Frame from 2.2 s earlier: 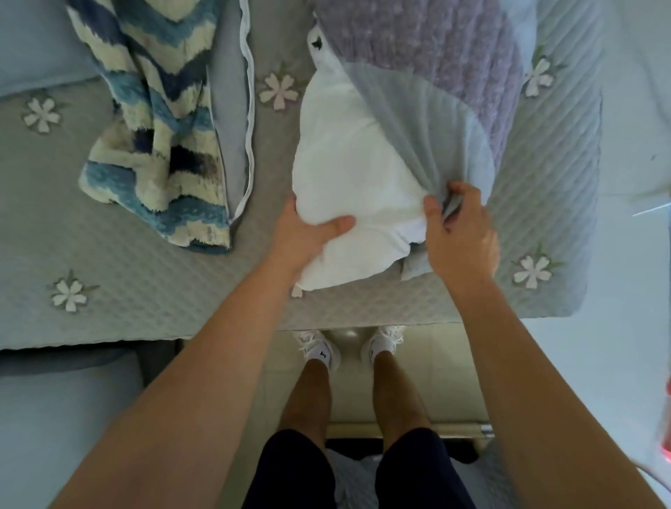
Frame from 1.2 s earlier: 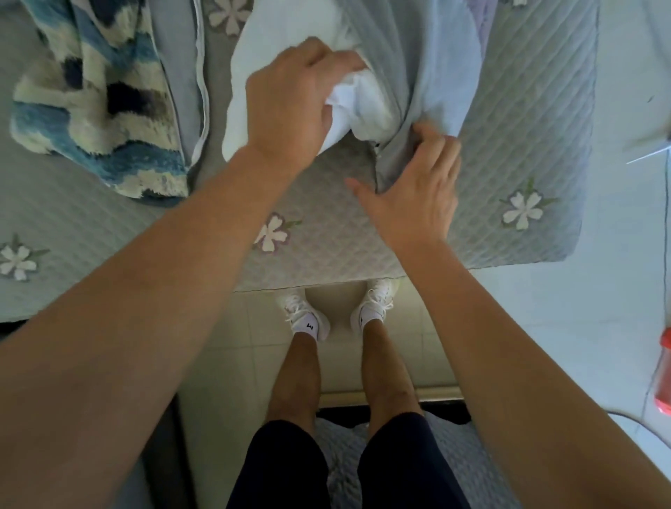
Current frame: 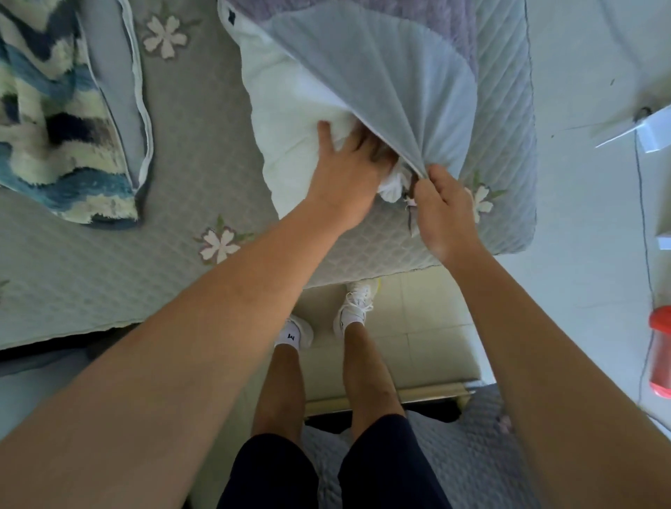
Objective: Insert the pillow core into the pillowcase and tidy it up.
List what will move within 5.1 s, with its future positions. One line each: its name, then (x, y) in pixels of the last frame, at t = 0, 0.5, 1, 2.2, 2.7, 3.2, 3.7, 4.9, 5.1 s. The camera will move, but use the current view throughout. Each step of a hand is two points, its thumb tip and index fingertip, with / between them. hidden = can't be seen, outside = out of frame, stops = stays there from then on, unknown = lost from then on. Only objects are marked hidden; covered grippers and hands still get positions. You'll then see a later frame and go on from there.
white pillow core: (302, 121) (326, 155) (364, 100) (378, 106) (360, 90) (381, 74) (333, 122) (214, 109) (203, 84)
purple and grey quilted pillowcase: (383, 58) (401, 70) (448, 76) (474, 65) (462, 45) (485, 53) (532, 101) (372, 124) (345, 141)
left hand: (366, 184)/(394, 142) (302, 176)/(298, 181) (377, 125)/(376, 117) (319, 159)/(348, 157) (317, 136)/(316, 148) (317, 129)/(336, 123) (201, 186)/(206, 180) (114, 192)/(126, 198) (206, 251)/(185, 227)
right hand: (421, 186)/(422, 201) (421, 174)/(433, 180) (408, 195)/(413, 184) (468, 137)/(452, 140) (410, 132)/(458, 100) (433, 160)/(453, 139) (342, 284)/(563, 155) (185, 188)/(199, 65) (153, 120)/(229, 26)

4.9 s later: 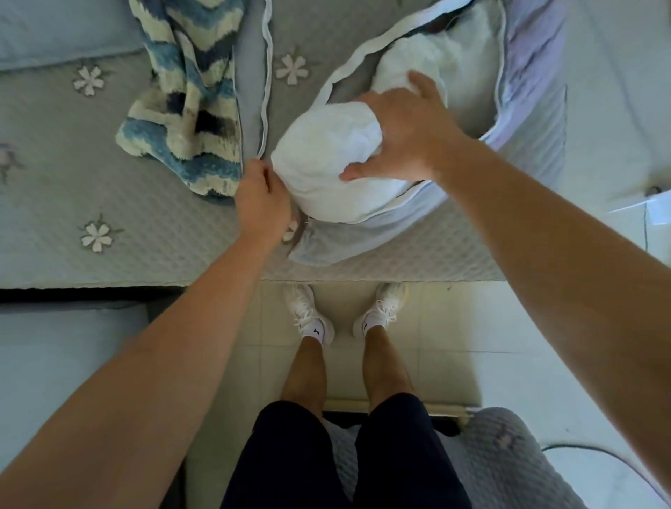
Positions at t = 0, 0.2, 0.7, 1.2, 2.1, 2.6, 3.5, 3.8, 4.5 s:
white pillow core: (367, 131) (364, 116) (375, 123) (401, 104) (441, 258) (349, 198) outside hidden hidden
purple and grey quilted pillowcase: (461, 157) (438, 166) (445, 123) (443, 125) (404, 203) (420, 193) (450, 78) (412, 123) (392, 144)
left hand: (273, 173)/(278, 178) (319, 225)/(302, 207) (283, 180)/(289, 174) (259, 154)/(268, 139) (299, 211)/(297, 236) (253, 113)/(274, 129) outside (379, 12)/outside (388, 135)/(363, 100)
right hand: (340, 176)/(358, 103) (334, 132)/(386, 84) (359, 178)/(362, 113) (341, 187)/(340, 155) (327, 221)/(331, 224) (377, 270)/(410, 207) outside/(630, 10) (525, 47)/(588, 5) (423, 160)/(461, 133)

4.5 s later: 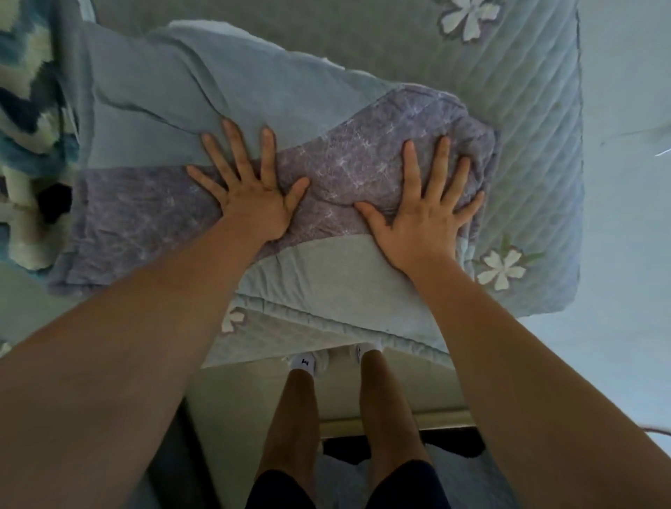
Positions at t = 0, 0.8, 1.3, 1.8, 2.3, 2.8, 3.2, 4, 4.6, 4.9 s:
white pillow core: hidden (289, 193) (272, 148) hidden hidden hidden hidden hidden (363, 169) hidden
purple and grey quilted pillowcase: (309, 184) (289, 306) (292, 276) (294, 272) (292, 274) (280, 274) (273, 267) (289, 269) (322, 266) (308, 208)
left hand: (302, 170)/(255, 124) (268, 247)/(229, 226) (229, 178)/(210, 167) (260, 175)/(229, 199) (234, 174)/(195, 179) (104, 165)/(86, 164) (82, 125)/(88, 159) (237, 197)/(188, 156) (391, 200)/(339, 189) (306, 55)/(259, 121)
right hand: (359, 201)/(410, 145) (339, 272)/(360, 240) (312, 210)/(347, 163) (310, 213)/(344, 196) (323, 183)/(348, 170) (313, 175)/(332, 160) (172, 149)/(205, 160) (329, 217)/(401, 165) (447, 186)/(458, 201) outside/(485, 52)

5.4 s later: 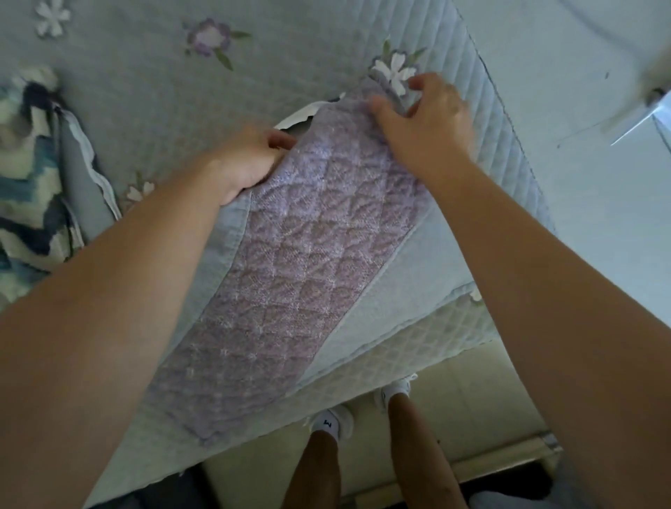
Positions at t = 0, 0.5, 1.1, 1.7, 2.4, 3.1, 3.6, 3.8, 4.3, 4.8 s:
white pillow core: hidden hidden hidden hidden hidden (218, 177) (192, 190) (181, 196) (151, 212) hidden
purple and grey quilted pillowcase: (299, 257) (310, 264) (286, 254) (303, 257) (311, 249) (284, 226) (252, 265) (233, 263) (239, 274) (260, 265)
left hand: (309, 164)/(313, 160) (347, 152)/(350, 155) (311, 135)/(280, 107) (365, 100)/(327, 142) (328, 108)/(309, 116) (347, 266)/(318, 220) (220, 353)/(173, 326) (217, 318)/(180, 290) (194, 327)/(184, 322) (192, 242)/(167, 262)
right hand: (378, 102)/(405, 89) (385, 113)/(408, 104) (345, 131)/(354, 99) (374, 162)/(403, 118) (350, 170)/(373, 123) (385, 245)/(441, 211) (258, 345)/(258, 293) (247, 311)/(244, 266) (219, 319)/(254, 294) (193, 257)/(223, 201)

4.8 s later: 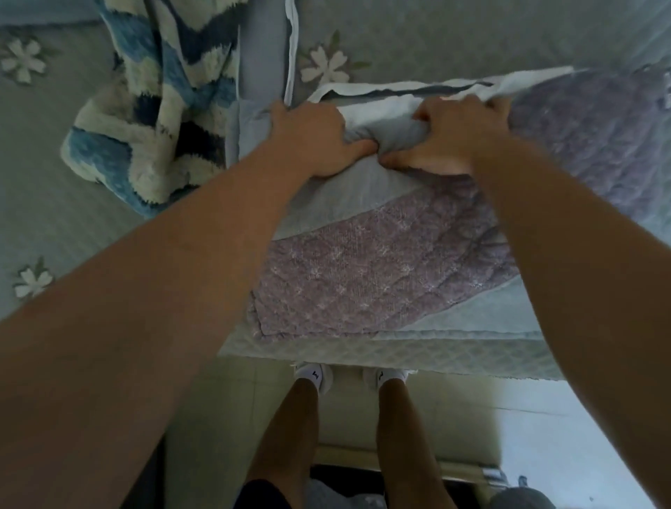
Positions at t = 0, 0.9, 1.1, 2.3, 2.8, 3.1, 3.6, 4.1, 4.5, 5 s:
white pillow core: hidden hidden hidden (630, 398) hidden outside outside outside outside outside
purple and grey quilted pillowcase: (430, 205) (435, 211) (447, 228) (549, 481) outside (542, 488) outside outside outside outside
left hand: (379, 143)/(331, 148) (360, 131)/(313, 113) (363, 140)/(311, 136) (169, 444)/(182, 403) outside outside/(148, 480) (121, 483)/(101, 422) (82, 481)/(94, 421) (54, 474)/(76, 415) (2, 458)/(15, 403)
right hand: (379, 159)/(417, 119) (383, 172)/(442, 53) (407, 203)/(462, 67) (449, 485)/(510, 369) (406, 343)/(452, 188) (375, 430)/(399, 360) (422, 369)/(426, 310) outside outside (427, 461)/(402, 455)

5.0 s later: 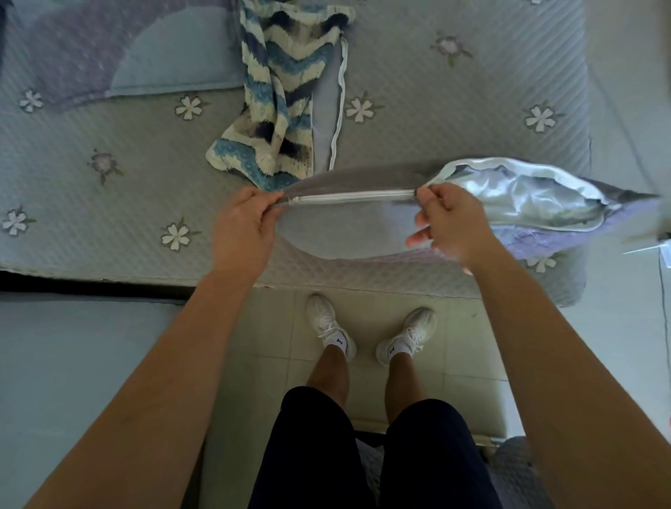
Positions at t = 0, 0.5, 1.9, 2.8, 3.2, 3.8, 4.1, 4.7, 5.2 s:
white pillow core: (514, 199) (528, 208) hidden hidden hidden hidden hidden hidden hidden
purple and grey quilted pillowcase: (440, 215) (451, 224) (413, 215) (411, 219) (416, 214) (393, 225) (407, 229) (444, 176) (421, 195)
left hand: (279, 204)/(278, 192) (389, 213)/(391, 203) (419, 197)/(405, 186) (422, 192)/(413, 187) (421, 187)/(409, 182) (382, 222)/(363, 172) (391, 210)/(377, 188) (427, 50)/(396, 3) (400, 221)/(377, 182)
right hand: (422, 190)/(414, 202) (444, 197)/(436, 210) (548, 196)/(551, 189) (536, 217)/(532, 214) (592, 193)/(604, 198) (484, 205)/(493, 176) (481, 213)/(493, 196) (562, 69)/(596, 44) (433, 225)/(464, 189)

